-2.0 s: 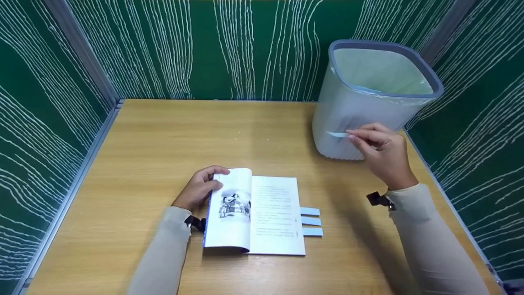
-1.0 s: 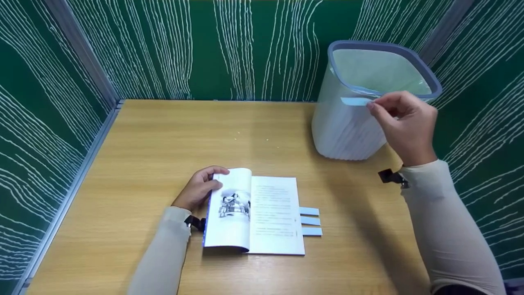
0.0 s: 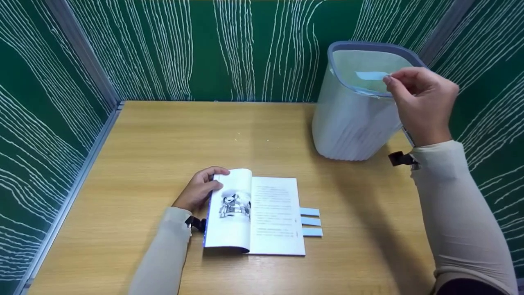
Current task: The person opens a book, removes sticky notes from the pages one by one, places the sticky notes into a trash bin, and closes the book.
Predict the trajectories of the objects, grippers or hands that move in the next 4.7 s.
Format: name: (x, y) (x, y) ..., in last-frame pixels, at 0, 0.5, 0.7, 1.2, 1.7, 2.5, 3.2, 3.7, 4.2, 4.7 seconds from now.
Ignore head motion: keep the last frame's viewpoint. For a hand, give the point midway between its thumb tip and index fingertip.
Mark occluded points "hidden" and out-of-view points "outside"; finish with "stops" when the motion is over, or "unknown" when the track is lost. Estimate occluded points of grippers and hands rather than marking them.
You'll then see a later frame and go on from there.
light blue sticky note strip: (372, 75) (380, 68) (380, 68) (374, 75) (373, 77) (372, 79) (372, 79) (371, 80) (372, 81) (370, 84)

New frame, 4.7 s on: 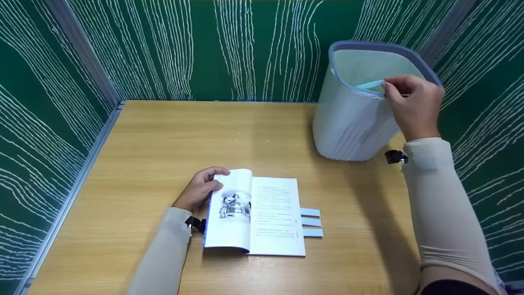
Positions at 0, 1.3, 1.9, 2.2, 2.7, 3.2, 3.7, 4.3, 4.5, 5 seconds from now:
right hand: (395, 79) (396, 97) (355, 139) (342, 152) (323, 173) (311, 193) (311, 205) (310, 204) (306, 201) (273, 200)

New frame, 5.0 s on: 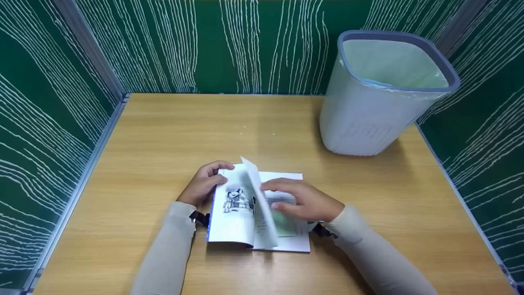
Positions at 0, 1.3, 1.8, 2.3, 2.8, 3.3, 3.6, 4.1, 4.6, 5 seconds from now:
open paperback book: (257, 209) (257, 208) (258, 208) (260, 207) (264, 200) stops
green square sticky note: (283, 223) (283, 223) (279, 218) (281, 214) (283, 207) (283, 203) (283, 200) (286, 195) (290, 189) (293, 181)
right hand: (278, 196) (275, 222) (287, 217) (294, 208) (297, 201) (300, 200) (305, 196) (309, 192) (313, 186) (318, 178)

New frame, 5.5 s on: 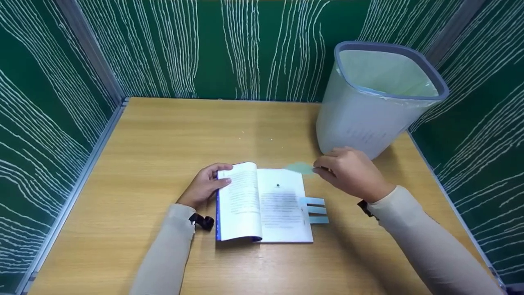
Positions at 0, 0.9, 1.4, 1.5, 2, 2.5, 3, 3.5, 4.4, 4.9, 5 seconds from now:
green square sticky note: (300, 169) (327, 136) (339, 118) (342, 115) (354, 106) (364, 91) (368, 84) (372, 76) stops
right hand: (325, 169) (352, 144) (361, 130) (363, 127) (374, 119) (384, 105) (389, 97) (393, 88) (393, 85) (390, 91) (389, 91)

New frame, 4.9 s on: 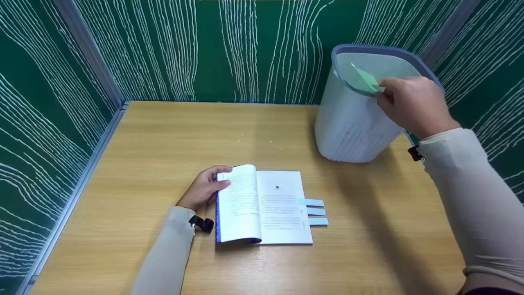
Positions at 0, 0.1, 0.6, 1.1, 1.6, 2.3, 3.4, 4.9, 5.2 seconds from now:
right hand: (386, 93) (385, 93) (386, 91) (385, 90) (379, 98) (356, 126) (324, 180) (314, 196) (313, 197)

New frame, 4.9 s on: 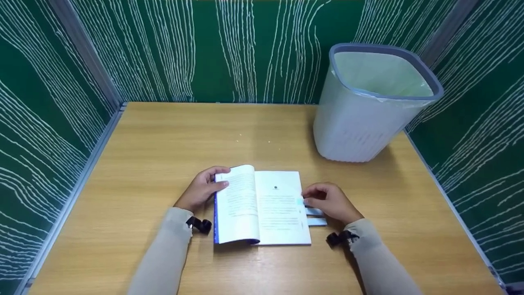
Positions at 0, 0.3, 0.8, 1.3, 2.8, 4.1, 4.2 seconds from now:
right hand: (313, 196) (312, 197) (314, 198) (313, 200) (322, 191) stops

